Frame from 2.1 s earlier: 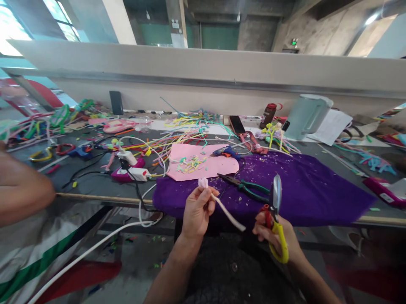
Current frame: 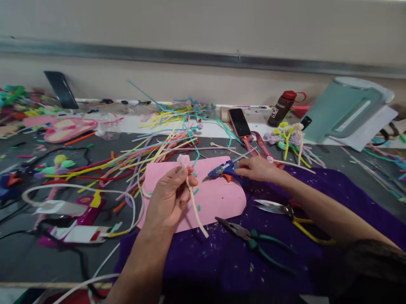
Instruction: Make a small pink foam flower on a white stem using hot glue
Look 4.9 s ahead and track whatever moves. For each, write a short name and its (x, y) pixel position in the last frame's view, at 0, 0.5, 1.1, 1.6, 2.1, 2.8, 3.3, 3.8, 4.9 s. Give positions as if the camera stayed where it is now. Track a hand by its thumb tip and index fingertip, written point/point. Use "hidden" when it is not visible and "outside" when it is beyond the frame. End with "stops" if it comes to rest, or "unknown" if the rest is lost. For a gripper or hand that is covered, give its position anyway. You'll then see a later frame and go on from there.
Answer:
pink flower on white stem: (191, 191) (199, 191) (199, 194) (223, 222) (220, 223) (234, 254) (225, 257) (208, 247) (211, 214)
left hand: (189, 171)/(194, 172) (197, 174)/(201, 175) (199, 176)/(202, 177) (236, 209)/(236, 212) (228, 202)/(236, 208) (249, 242)/(250, 245) (235, 252)/(247, 248) (214, 234)/(223, 234) (210, 184)/(210, 191)
right hand: (236, 172)/(240, 172) (233, 174)/(235, 175) (232, 173)/(237, 177) (240, 173)/(241, 171) (245, 179)/(246, 176) (231, 178)/(228, 176) (195, 196)/(194, 196) (190, 192)/(192, 191) (217, 183)/(217, 188)

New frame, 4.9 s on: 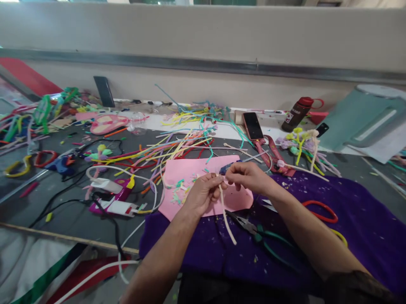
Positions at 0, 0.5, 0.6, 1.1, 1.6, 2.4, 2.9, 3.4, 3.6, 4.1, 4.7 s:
pink flower on white stem: (223, 203) (220, 197) (220, 199) (222, 201) (221, 201) (221, 199) (221, 198) (217, 197) (218, 197) (217, 196) (214, 193)
blue hot glue gun: (232, 167) (232, 167) (232, 167) (232, 167) (232, 167) (232, 167) (232, 167) (232, 167) (232, 167) (235, 166) (253, 148)
left hand: (223, 177)/(223, 184) (223, 178)/(221, 184) (224, 180)/(221, 186) (225, 181)/(223, 187) (222, 178)/(222, 185) (221, 177)/(224, 184) (222, 177)/(225, 185) (219, 175)/(220, 184) (218, 174)/(219, 183) (219, 175)/(219, 184) (210, 172)/(213, 181)
right hand: (229, 177)/(228, 182) (225, 181)/(226, 182) (226, 184)/(226, 184) (229, 184)/(228, 185) (229, 171)/(222, 176) (226, 177)/(226, 178) (226, 177)/(226, 178) (240, 162)/(239, 164) (245, 166)/(247, 167) (239, 173)/(245, 174) (251, 157)/(245, 154)

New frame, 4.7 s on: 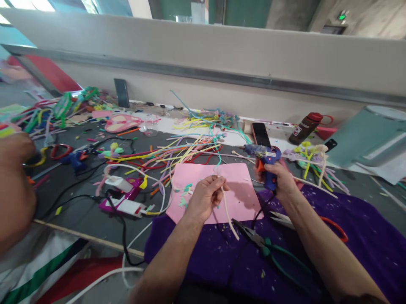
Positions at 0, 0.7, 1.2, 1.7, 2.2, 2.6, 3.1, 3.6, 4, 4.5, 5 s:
pink flower on white stem: (225, 199) (227, 198) (225, 201) (227, 201) (227, 200) (227, 200) (227, 200) (227, 201) (233, 213) stops
blue hot glue gun: (267, 157) (268, 169) (262, 176) (258, 179) (257, 181) (255, 183) (257, 183) (264, 177) (246, 170) (241, 171) (241, 171)
left hand: (223, 178)/(224, 186) (225, 178)/(224, 185) (224, 178)/(226, 185) (226, 178)/(227, 186) (227, 180)/(228, 187) (226, 179)/(228, 187) (227, 179)/(229, 188) (227, 180)/(228, 188) (237, 188)/(238, 194) (240, 190)/(239, 199) (242, 193)/(243, 201)
right hand: (263, 166)/(257, 163) (262, 188)/(264, 197) (258, 193)/(253, 192) (254, 195)/(254, 195) (252, 195)/(252, 192) (253, 198)/(249, 192) (254, 197)/(254, 198) (259, 189)/(259, 193) (247, 172)/(247, 179) (248, 185)/(245, 183) (251, 192)/(250, 194)

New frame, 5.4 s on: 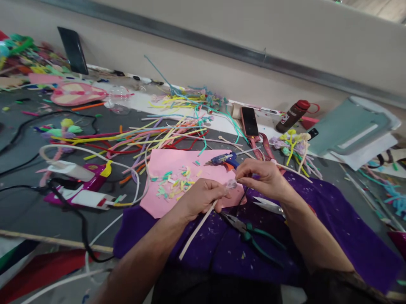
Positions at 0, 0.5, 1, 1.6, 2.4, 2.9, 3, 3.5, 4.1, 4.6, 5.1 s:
pink flower on white stem: (210, 210) (210, 212) (209, 212) (210, 213) (210, 211) (212, 211) (215, 205) (218, 186) (222, 189) (219, 193) (221, 195)
left hand: (229, 190)/(230, 200) (230, 192)/(227, 204) (230, 192)/(227, 205) (230, 193)/(225, 208) (228, 189)/(230, 200) (229, 187)/(230, 200) (226, 182)/(229, 192) (217, 173)/(221, 179) (221, 180)/(222, 177) (222, 181)/(221, 183) (223, 182)/(222, 184)
right hand: (241, 181)/(238, 182) (238, 184)/(235, 186) (239, 185)/(237, 188) (238, 187)/(236, 189) (236, 201)/(226, 176) (235, 197)/(227, 173) (240, 186)/(235, 162) (219, 187)/(221, 193) (219, 189)/(219, 194) (247, 178)/(239, 170) (243, 182)/(234, 172)

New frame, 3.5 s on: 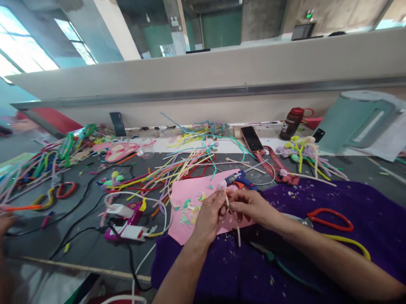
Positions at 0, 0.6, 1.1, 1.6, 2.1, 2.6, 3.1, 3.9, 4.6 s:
pink flower on white stem: (228, 204) (233, 207) (230, 211) (230, 212) (231, 213) (231, 214) (230, 212) (220, 212) (224, 212)
blue hot glue gun: (238, 178) (238, 178) (238, 178) (238, 178) (238, 178) (238, 178) (238, 178) (238, 178) (247, 168)
left hand: (225, 193)/(231, 198) (230, 199)/(231, 196) (231, 200)/(231, 201) (231, 200)/(232, 202) (231, 200)/(232, 203) (231, 200)/(233, 202) (229, 198)/(232, 200) (220, 192)/(221, 194) (220, 192)/(222, 194)
right hand: (229, 206)/(233, 211) (230, 207)/(231, 212) (249, 194)/(240, 187) (247, 198)/(235, 190) (245, 198)/(233, 191) (243, 200)/(231, 191) (244, 193)/(237, 184) (256, 176)/(256, 178) (252, 176)/(251, 173)

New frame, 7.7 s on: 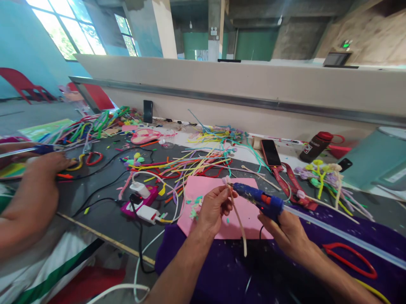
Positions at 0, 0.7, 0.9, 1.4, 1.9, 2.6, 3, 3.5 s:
pink flower on white stem: (237, 212) (234, 211) (227, 205) (216, 201) (202, 196) (199, 199) (200, 201) (220, 215)
blue hot glue gun: (263, 201) (266, 201) (271, 193) (249, 197) (246, 199) (240, 202) stops
left hand: (230, 189)/(233, 192) (228, 188)/(231, 190) (222, 185)/(224, 184) (213, 183)/(216, 182) (200, 178)/(203, 177) (198, 181)/(201, 181) (199, 182)/(203, 183) (221, 192)/(225, 194)
right hand: (261, 218)/(261, 213) (265, 217)/(266, 218) (268, 211)/(263, 198) (253, 207)/(253, 192) (253, 209)/(252, 198) (214, 194)/(215, 194) (214, 193)/(216, 194) (233, 198)/(232, 196)

